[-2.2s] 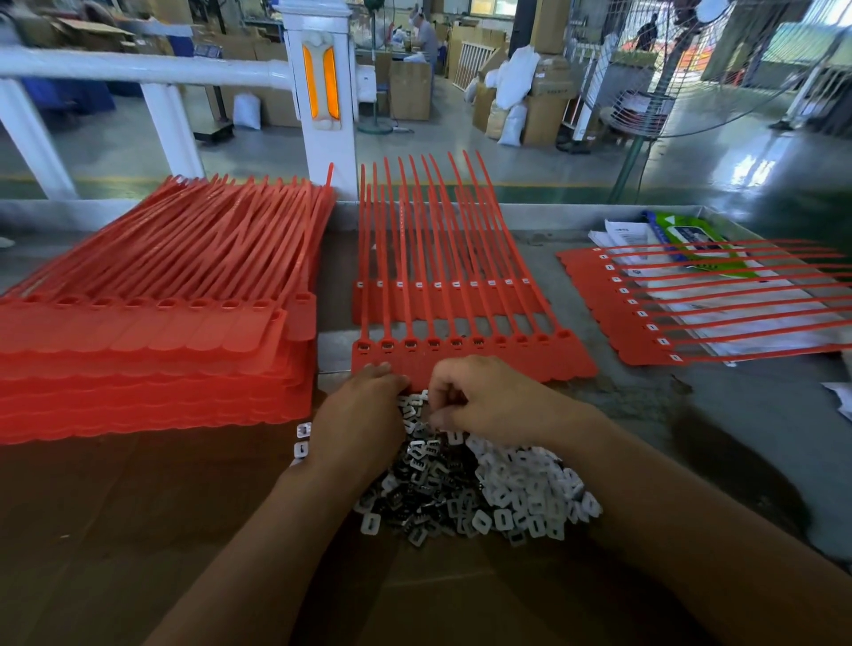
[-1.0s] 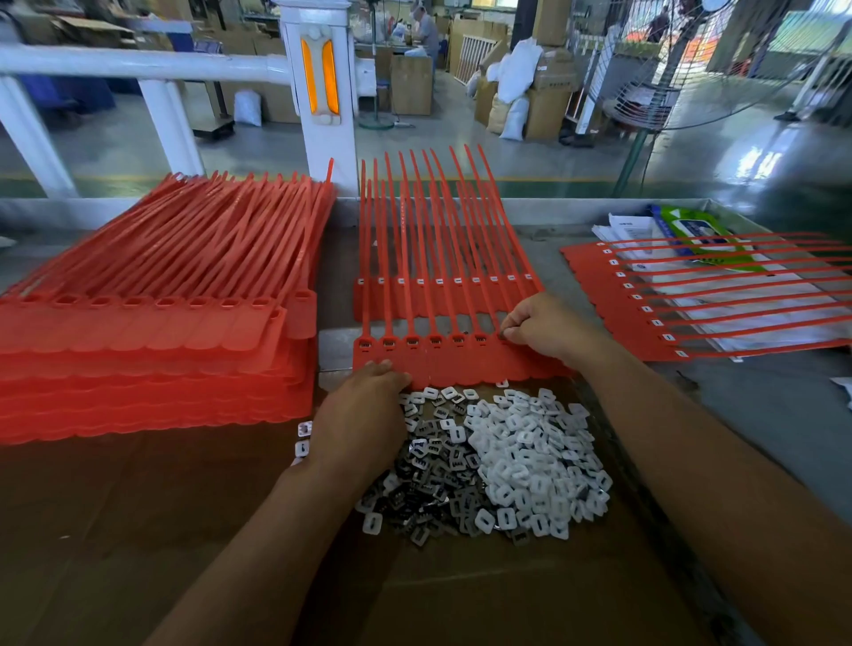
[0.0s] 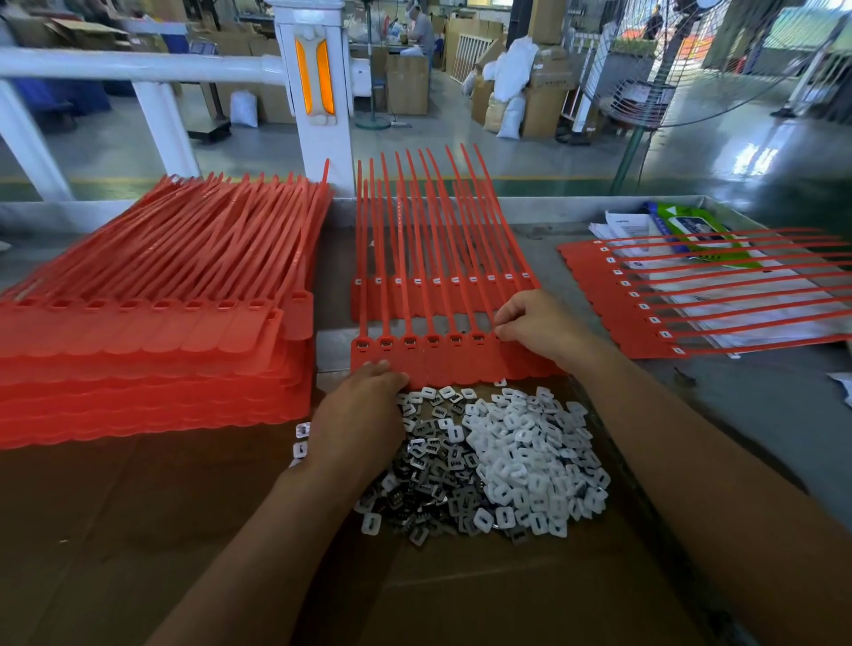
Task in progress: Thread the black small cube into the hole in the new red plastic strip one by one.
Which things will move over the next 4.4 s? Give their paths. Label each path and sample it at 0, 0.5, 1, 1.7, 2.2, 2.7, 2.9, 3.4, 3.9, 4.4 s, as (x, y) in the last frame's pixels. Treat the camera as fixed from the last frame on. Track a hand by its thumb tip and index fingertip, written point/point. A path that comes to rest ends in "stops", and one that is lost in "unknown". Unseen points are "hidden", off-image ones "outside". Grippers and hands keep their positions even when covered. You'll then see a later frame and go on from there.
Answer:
small black square insert: hidden (414, 416) (424, 409) (526, 312) (522, 329) stops
right hand: (492, 330)/(490, 325) (412, 420)/(401, 413) (415, 409)/(417, 406) (534, 320)/(522, 313) (521, 330)/(516, 332) (519, 334)/(515, 330) (518, 335)/(512, 331) (516, 334)/(514, 329) (480, 357)/(480, 354) (403, 445)/(405, 431)

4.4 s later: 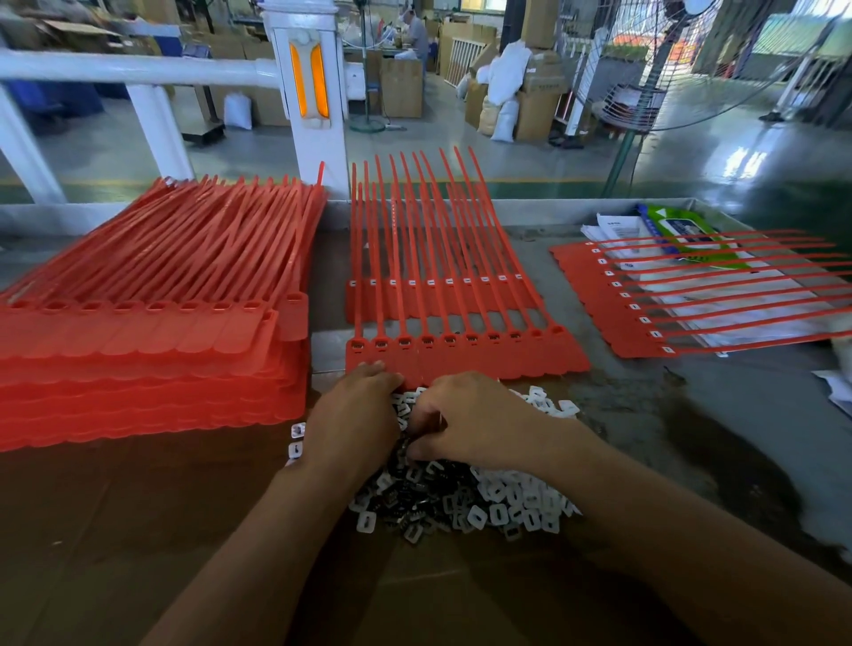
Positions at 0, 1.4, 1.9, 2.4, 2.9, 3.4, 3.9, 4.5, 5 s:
small black square insert: hidden (432, 395) (536, 317) (533, 328) stops
right hand: (397, 444)/(400, 430) (428, 387)/(435, 402) (533, 325)/(529, 317) (533, 330)/(528, 322) (535, 328)/(531, 320) (538, 328)/(530, 318) (540, 332)/(529, 318) (546, 334)/(535, 324) (543, 334)/(535, 324)

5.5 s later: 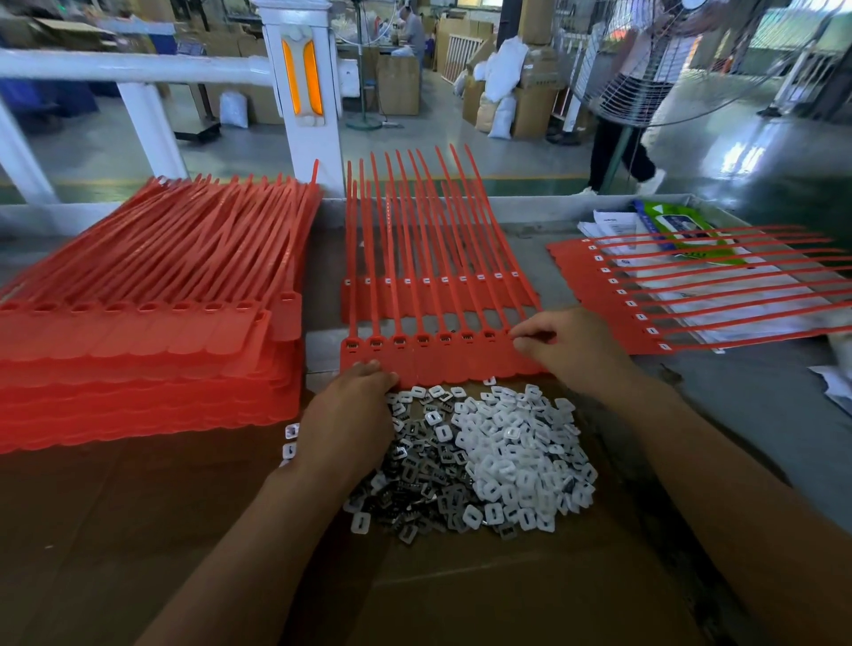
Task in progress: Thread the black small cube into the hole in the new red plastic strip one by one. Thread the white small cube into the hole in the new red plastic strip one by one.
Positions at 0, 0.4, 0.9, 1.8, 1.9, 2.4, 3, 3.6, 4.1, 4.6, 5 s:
small black square insert: hidden hidden (421, 452) (437, 403) (463, 370) (561, 317) (550, 324) stops
right hand: (510, 336)/(502, 327) (420, 451)/(404, 421) (414, 450)/(407, 444) (432, 404)/(428, 404) (460, 370)/(449, 362) (562, 315)/(553, 313) (554, 322)/(543, 326) (547, 324)/(545, 315) (554, 315)/(547, 312) (517, 334)/(514, 323) (427, 422)/(417, 404)

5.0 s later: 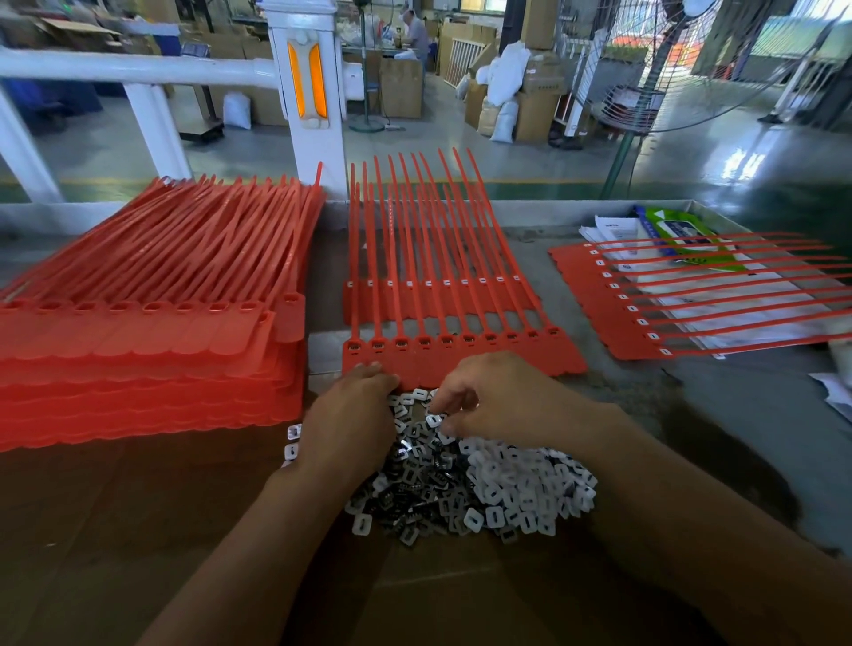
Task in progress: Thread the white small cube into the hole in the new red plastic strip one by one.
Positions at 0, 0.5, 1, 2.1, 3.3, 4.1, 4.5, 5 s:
small white square insert: (434, 420) (431, 420) (416, 352) (354, 343) stops
small white square insert: hidden hidden (434, 419) (434, 419) (434, 419) (429, 414) (409, 347) (378, 342)
left hand: (377, 389)/(399, 353) (378, 389)/(400, 353) (378, 393)/(403, 356) (380, 390)/(405, 363) (381, 395)/(401, 371) (384, 394)/(403, 356) (386, 392)/(403, 355) (381, 393)/(403, 365)
right hand: (429, 424)/(419, 407) (430, 435)/(427, 426) (408, 351)/(409, 348) (350, 336)/(347, 336) (403, 344)/(400, 338) (423, 417)/(422, 410) (400, 347)/(404, 345) (373, 338)/(373, 339)

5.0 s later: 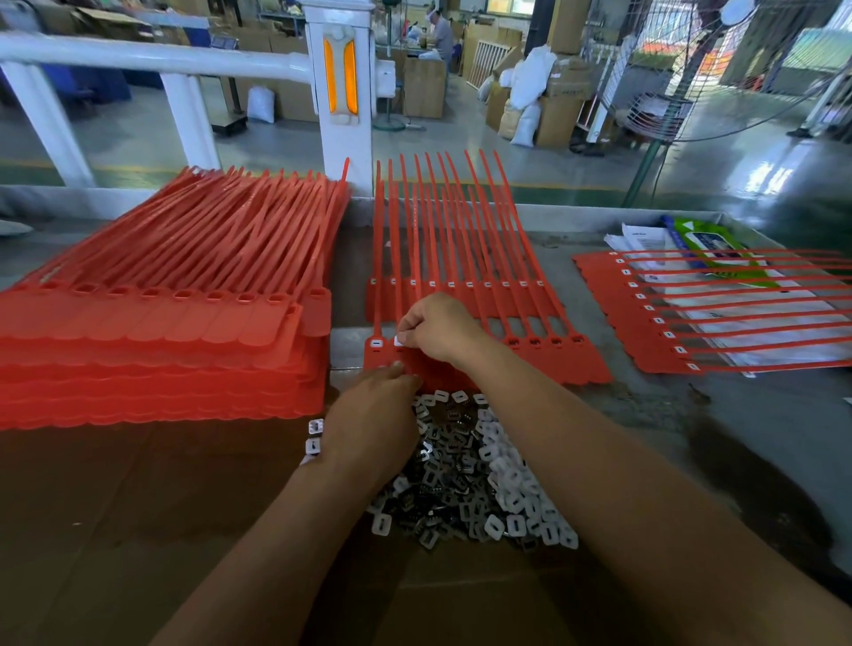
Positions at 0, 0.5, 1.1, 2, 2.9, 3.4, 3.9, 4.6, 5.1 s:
small white square insert: (479, 398) hidden hidden (478, 397) (480, 398) (465, 355) (430, 334) (423, 341) (422, 343)
right hand: (395, 336)/(394, 338) (392, 340)/(400, 330) (391, 341)/(399, 334) (472, 401)/(466, 389) (470, 404)/(477, 399) (461, 362)/(459, 349) (430, 328)/(428, 329) (419, 338)/(420, 337) (419, 339)/(419, 334)

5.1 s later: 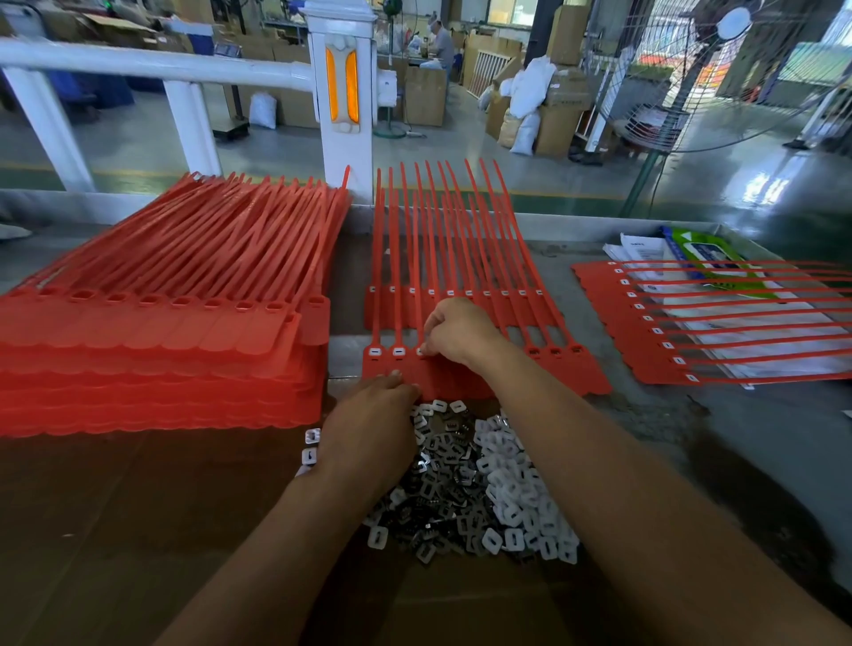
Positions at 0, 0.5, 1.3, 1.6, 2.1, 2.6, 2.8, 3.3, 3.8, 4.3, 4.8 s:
small white square insert: (458, 406) (458, 406) (455, 404) (456, 381) (461, 345) (456, 341) (447, 347) stops
right hand: (418, 347)/(418, 343) (417, 348)/(422, 343) (449, 410)/(443, 397) (448, 371)/(453, 375) (459, 350)/(462, 343) (452, 341)/(451, 338) (444, 342)/(442, 340) (437, 349)/(439, 347) (437, 352)/(442, 346) (434, 366)/(432, 364) (425, 400)/(432, 392)

